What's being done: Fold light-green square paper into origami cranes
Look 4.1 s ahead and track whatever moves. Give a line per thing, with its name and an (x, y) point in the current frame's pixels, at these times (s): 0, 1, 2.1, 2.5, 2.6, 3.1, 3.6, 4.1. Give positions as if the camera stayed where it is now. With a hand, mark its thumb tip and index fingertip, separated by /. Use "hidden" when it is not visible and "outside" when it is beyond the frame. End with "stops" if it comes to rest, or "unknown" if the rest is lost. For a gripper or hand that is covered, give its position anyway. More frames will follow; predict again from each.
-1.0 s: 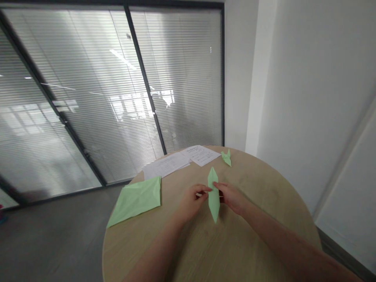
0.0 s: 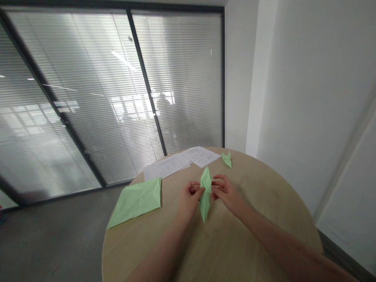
partly folded light-green origami paper: (206, 193) (205, 193) (207, 180) (207, 180) (208, 181) (206, 187) (205, 190) (205, 191)
left hand: (205, 188)/(201, 187) (204, 187)/(204, 191) (206, 188)/(204, 191) (206, 187)/(201, 189) (206, 188)/(201, 186) (206, 188)/(205, 192) (204, 186)/(203, 192) (209, 191)/(208, 198)
right hand: (212, 189)/(213, 180) (207, 190)/(211, 196) (208, 190)/(211, 192) (208, 191)/(210, 182) (208, 191)/(208, 181) (206, 192)/(208, 196) (204, 198)/(206, 200) (204, 198)/(205, 202)

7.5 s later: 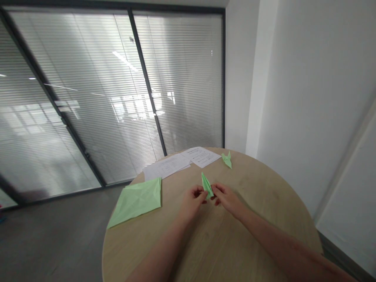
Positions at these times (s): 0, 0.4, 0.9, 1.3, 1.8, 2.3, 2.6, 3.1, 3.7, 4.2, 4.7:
left hand: (210, 191)/(206, 194) (209, 190)/(206, 193) (207, 189)/(204, 192) (208, 190)/(202, 186) (209, 190)/(207, 191) (206, 190)/(202, 187) (206, 191)/(204, 185) (206, 193)/(209, 193) (207, 193)/(208, 194) (206, 191)/(201, 186) (204, 191)/(202, 192)

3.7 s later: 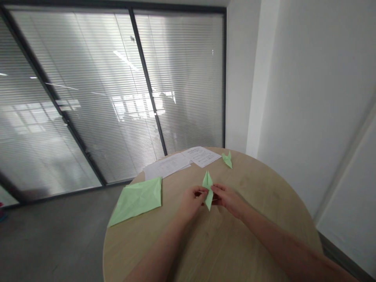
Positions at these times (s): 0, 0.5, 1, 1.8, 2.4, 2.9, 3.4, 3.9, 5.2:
left hand: (207, 192)/(208, 193) (207, 190)/(202, 185) (204, 190)/(202, 191) (206, 188)/(202, 183) (206, 189)/(204, 188) (205, 189)/(207, 190) (209, 191)/(203, 187) (205, 188)/(207, 191) (207, 189)/(208, 193)
right hand: (210, 187)/(208, 191) (207, 192)/(207, 193) (207, 193)/(211, 195) (208, 192)/(212, 190) (209, 191)/(212, 183) (210, 187)/(208, 188) (209, 191)/(216, 190) (210, 187)/(207, 189) (207, 191)/(209, 198)

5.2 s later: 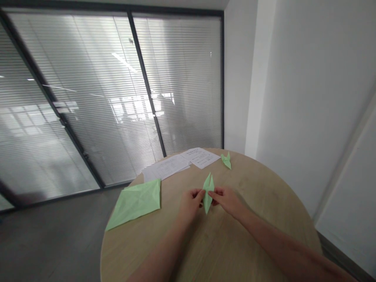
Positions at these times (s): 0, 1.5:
partly folded light-green origami paper: (208, 192) (212, 204)
left hand: (207, 191)/(208, 195) (202, 189)/(202, 182)
right hand: (206, 193)/(209, 199) (207, 205)/(205, 204)

